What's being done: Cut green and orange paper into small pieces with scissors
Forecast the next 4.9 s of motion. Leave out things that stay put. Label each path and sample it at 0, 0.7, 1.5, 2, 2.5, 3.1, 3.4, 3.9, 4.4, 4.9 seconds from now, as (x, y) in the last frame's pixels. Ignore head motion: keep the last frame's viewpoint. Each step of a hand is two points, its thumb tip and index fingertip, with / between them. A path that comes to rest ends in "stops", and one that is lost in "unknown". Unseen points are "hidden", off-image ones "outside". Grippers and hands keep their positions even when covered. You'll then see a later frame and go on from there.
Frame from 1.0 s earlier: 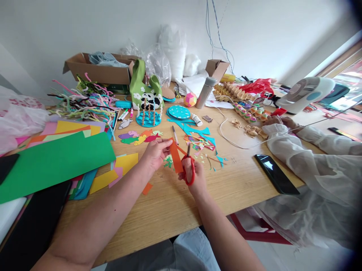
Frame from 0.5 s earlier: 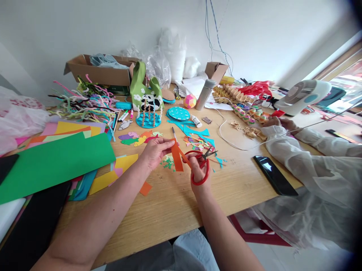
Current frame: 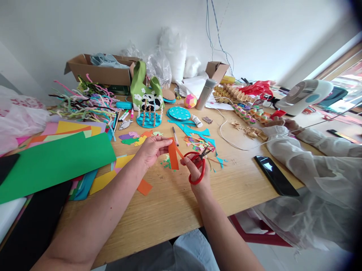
red-handled scissors: (197, 163) (198, 163) (196, 163) (198, 164) (199, 164) (192, 163) (196, 162) (199, 164) (184, 168) (180, 171)
narrow orange paper strip: (179, 153) (178, 150) (175, 150) (178, 149) (182, 155) (177, 146) (182, 155) (178, 145) (170, 136) (169, 138)
wide orange paper strip: (173, 155) (147, 170) stops
left hand: (174, 141)/(174, 141) (157, 158)/(152, 158) (176, 147)/(173, 149) (169, 141)/(170, 136) (179, 152)/(180, 155) (180, 147)/(181, 147) (181, 148)/(182, 147) (184, 153)/(183, 154) (173, 141)/(171, 143) (172, 144)/(170, 145)
right hand: (185, 158)/(186, 160) (186, 158)/(188, 160) (183, 159)/(186, 161) (187, 158)/(190, 159) (191, 157)/(189, 159) (183, 158)/(179, 162) (185, 160)/(186, 160) (185, 157)/(190, 160) (177, 160)/(175, 171) (172, 164)/(172, 177)

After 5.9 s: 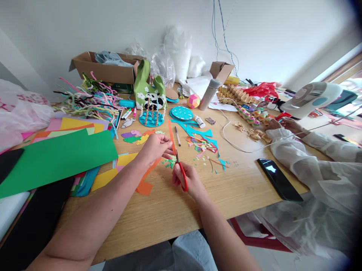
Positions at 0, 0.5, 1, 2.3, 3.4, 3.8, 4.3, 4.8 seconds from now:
left hand: (176, 143)/(173, 145) (177, 144)/(173, 145) (176, 144)/(173, 145) (176, 150)/(174, 144) stops

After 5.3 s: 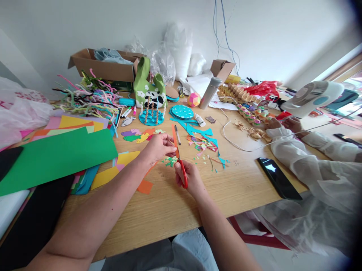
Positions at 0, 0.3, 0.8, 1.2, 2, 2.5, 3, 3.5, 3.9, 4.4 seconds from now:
red-handled scissors: (182, 168) (182, 168) (182, 167) (183, 167) (193, 163) (191, 164) (184, 168) stops
narrow orange paper strip: (175, 141) (176, 142) (177, 142) (177, 142) (180, 144) (176, 148) stops
left hand: (177, 150)/(176, 143) (177, 151)/(176, 144) (178, 152)/(177, 144) (178, 152)/(177, 145) (181, 155)/(180, 147) (178, 144)/(176, 147) (181, 147)/(178, 150) stops
right hand: (173, 162)/(176, 173) (174, 162)/(176, 174) (174, 162)/(177, 174) (174, 162)/(176, 173) (180, 160)/(182, 161) (177, 162)/(181, 164) (178, 162)/(175, 174) (174, 164)/(176, 175) stops

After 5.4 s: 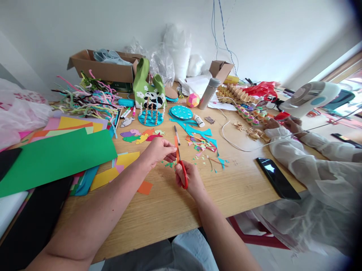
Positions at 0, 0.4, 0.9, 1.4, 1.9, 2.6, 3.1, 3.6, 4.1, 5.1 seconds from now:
red-handled scissors: (183, 169) (183, 169) (183, 169) (200, 162) (202, 161) (154, 174) (185, 137) (188, 144) (189, 146) (188, 168)
narrow orange paper strip: (177, 150) (177, 151) (177, 151) (177, 155) (165, 140) (136, 116) (160, 143) (165, 155) (164, 160) (168, 164)
left hand: (179, 150)/(179, 153) (178, 151)/(178, 154) (179, 152)/(178, 155) (179, 151)/(177, 154) (166, 136)/(165, 137) (141, 114)/(139, 115) (166, 139)/(165, 141) (178, 145)/(175, 151) (182, 148)/(175, 151) (183, 151)/(181, 154)
right hand: (174, 163)/(176, 174) (173, 163)/(175, 174) (174, 162)/(176, 173) (208, 153)/(193, 162) (194, 152)/(192, 157) (153, 173)/(152, 169) (172, 138)/(175, 136) (174, 145)/(179, 145) (177, 144)/(181, 145) (178, 162)/(183, 173)

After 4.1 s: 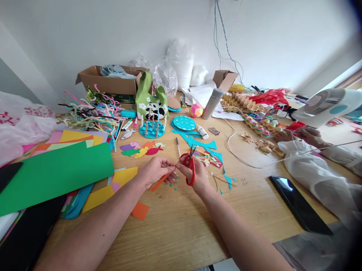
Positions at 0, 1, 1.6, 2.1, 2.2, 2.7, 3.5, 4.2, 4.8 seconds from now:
red-handled scissors: (189, 165) (188, 191) (188, 190) (188, 190) (188, 190) (190, 189) (197, 184) (191, 191) (187, 193)
narrow orange paper strip: (162, 180) (166, 185) (167, 187) (168, 188) (168, 188) (169, 185) (176, 171) stops
left hand: (181, 167)/(175, 170) (183, 171)/(181, 173) (184, 172)/(182, 174) (183, 172)/(181, 174) (183, 172)/(181, 174) (185, 174)/(182, 173) (182, 173)/(179, 173) (179, 172)/(176, 172) (178, 174)/(176, 174)
right hand: (176, 163)/(181, 162) (176, 184)/(182, 196) (177, 184)/(182, 196) (176, 184)/(183, 196) (176, 184)/(183, 196) (178, 181)/(184, 194) (193, 171)/(188, 190) (187, 179)/(185, 198) (176, 188)/(184, 203)

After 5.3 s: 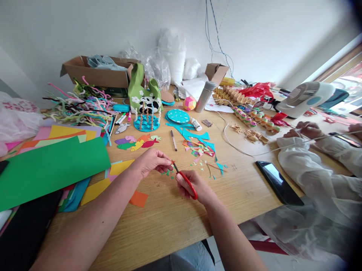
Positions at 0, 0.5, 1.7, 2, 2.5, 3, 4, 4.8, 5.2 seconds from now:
narrow orange paper strip: (172, 162) (171, 162) (164, 163) (166, 166) (166, 167) (166, 168) (164, 167) (170, 163) (171, 164)
right hand: (172, 177)/(182, 189) (172, 175)/(182, 189) (176, 172)/(179, 186) (177, 170)/(180, 185) (177, 170)/(180, 184) (177, 169)/(180, 184) (176, 169)/(181, 183) (172, 178)/(181, 190) (171, 180)/(182, 190)

